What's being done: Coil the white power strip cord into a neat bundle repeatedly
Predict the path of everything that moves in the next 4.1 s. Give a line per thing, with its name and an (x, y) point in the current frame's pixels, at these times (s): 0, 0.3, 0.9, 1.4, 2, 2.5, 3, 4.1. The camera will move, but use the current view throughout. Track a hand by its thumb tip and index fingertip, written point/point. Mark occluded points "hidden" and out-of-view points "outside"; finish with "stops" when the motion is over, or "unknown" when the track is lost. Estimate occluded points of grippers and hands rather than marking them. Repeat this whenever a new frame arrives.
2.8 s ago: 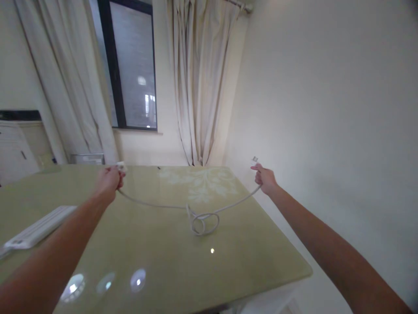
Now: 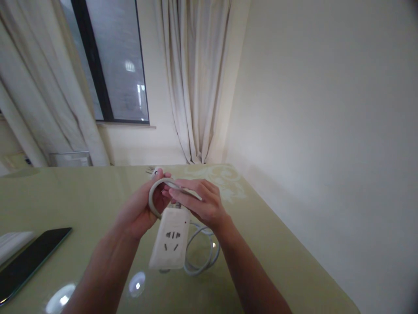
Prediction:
white power strip with cord: (175, 229) (164, 230) (212, 191) (189, 199) (194, 207) (199, 190) (202, 193) (178, 204)
left hand: (162, 173)/(168, 177) (155, 169)/(155, 174) (67, 177)/(74, 184) (154, 168)/(162, 164) (191, 188)/(189, 188) (202, 213)/(198, 207) (170, 220)/(169, 219) (178, 180)/(178, 176)
right hand: (178, 199)/(166, 194) (165, 206)/(162, 204) (252, 178)/(254, 181) (195, 172)/(201, 173) (182, 176)/(185, 173) (190, 169)/(196, 168) (241, 161)/(244, 170) (182, 176)/(180, 170)

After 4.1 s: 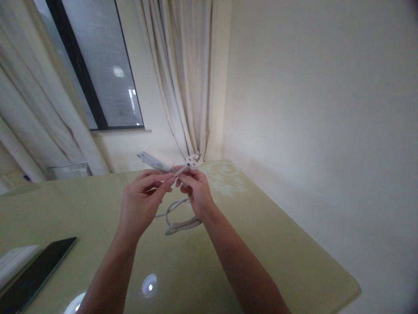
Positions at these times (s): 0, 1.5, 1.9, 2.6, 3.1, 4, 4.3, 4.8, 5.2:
white power strip with cord: (177, 203) (144, 195) (127, 196) (137, 203) (135, 203) (162, 202) (160, 210) (148, 218) (162, 210)
left hand: (175, 180)/(174, 176) (165, 177)/(163, 191) unknown
right hand: (178, 176)/(175, 170) (179, 166)/(181, 190) (180, 166)/(170, 179) (155, 200)/(153, 193) (154, 200)/(153, 180) (162, 196)/(159, 179) (159, 187)/(152, 183) (146, 215)/(145, 189) (156, 201)/(149, 203)

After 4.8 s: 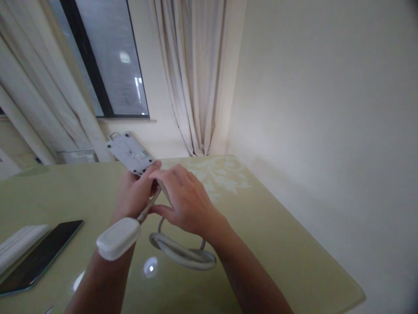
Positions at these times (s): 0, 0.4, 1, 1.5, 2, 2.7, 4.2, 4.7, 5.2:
white power strip with cord: (152, 209) (166, 202) (168, 201) (171, 196) (169, 200) (187, 214) (194, 270) (192, 221) (168, 219)
left hand: (161, 163)/(156, 174) (156, 164)/(162, 167) (150, 165)/(147, 158) (171, 163)/(163, 162) (159, 163)/(150, 164) (156, 189)/(159, 194) (210, 252)/(212, 229) (190, 204)/(183, 198) unknown
right hand: (149, 207)/(150, 180) (160, 193)/(153, 195) (175, 182)/(169, 182) (179, 174)/(178, 174) (183, 174)/(180, 174) (224, 211)/(219, 212) (201, 205)/(197, 212) (203, 200)/(191, 210) (200, 202)/(191, 211)

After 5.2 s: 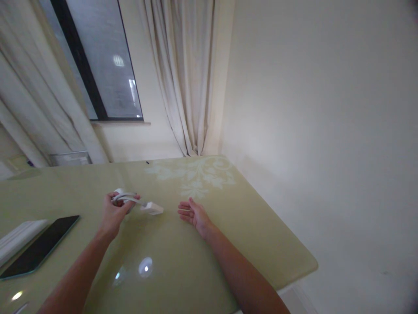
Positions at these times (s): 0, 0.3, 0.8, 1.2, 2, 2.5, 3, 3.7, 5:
white power strip with cord: (158, 211) (145, 211) (146, 211) (129, 204) (133, 199) (152, 214) (164, 204) (171, 178) (177, 190)
right hand: (188, 196)/(181, 204) (188, 198)/(184, 203) (179, 210)/(180, 204) (176, 212)/(177, 206) (174, 217)/(173, 220) (168, 241)/(170, 209) (188, 204)/(200, 196) (174, 182)/(185, 176) (198, 159)/(198, 171)

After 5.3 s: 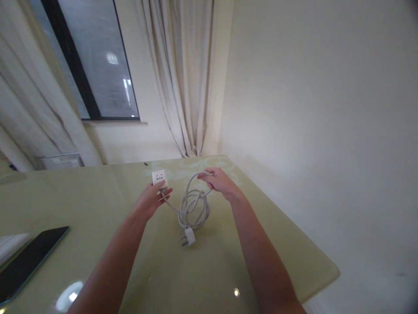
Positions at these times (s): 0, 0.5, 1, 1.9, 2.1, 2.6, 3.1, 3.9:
white power strip with cord: (189, 206) (193, 194) (191, 189) (192, 184) (191, 184) (190, 189) stops
left hand: (168, 181)/(164, 181) (178, 179)/(184, 186) (188, 181)/(189, 188) (176, 177)/(178, 184) (178, 175)/(179, 181) (185, 176)/(184, 182) (180, 174)/(178, 180) (177, 170)/(175, 178)
right hand: (197, 175)/(200, 180) (213, 150)/(209, 158) (191, 175)/(191, 167) (203, 160)/(205, 165) (205, 163)/(208, 167) (191, 183)/(197, 177) (189, 169)/(196, 176) (193, 164)/(200, 172)

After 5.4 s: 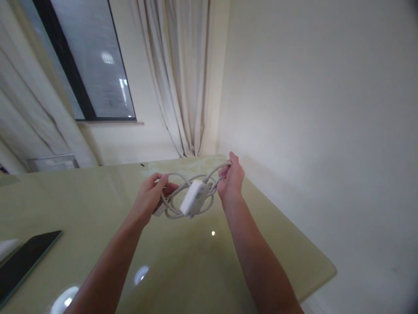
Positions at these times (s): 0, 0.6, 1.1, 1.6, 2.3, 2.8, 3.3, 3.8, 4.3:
white power strip with cord: (193, 195) (207, 201) (219, 205) (210, 191) (198, 194) (195, 194) (188, 187) (190, 210) (182, 204)
left hand: (173, 173)/(168, 182) (185, 184)/(180, 181) (218, 233)/(208, 223) (194, 185)/(193, 197) (189, 201)/(188, 189) (175, 173)/(176, 176) (178, 191)/(181, 187) (186, 219)/(195, 206) (175, 190)/(183, 189)
right hand: (231, 152)/(232, 168) (238, 154)/(239, 163) (236, 160)/(237, 167) (242, 159)/(240, 164) (233, 153)/(234, 168) (223, 159)/(227, 156) (225, 143)/(212, 154) (207, 148)/(199, 162) unknown

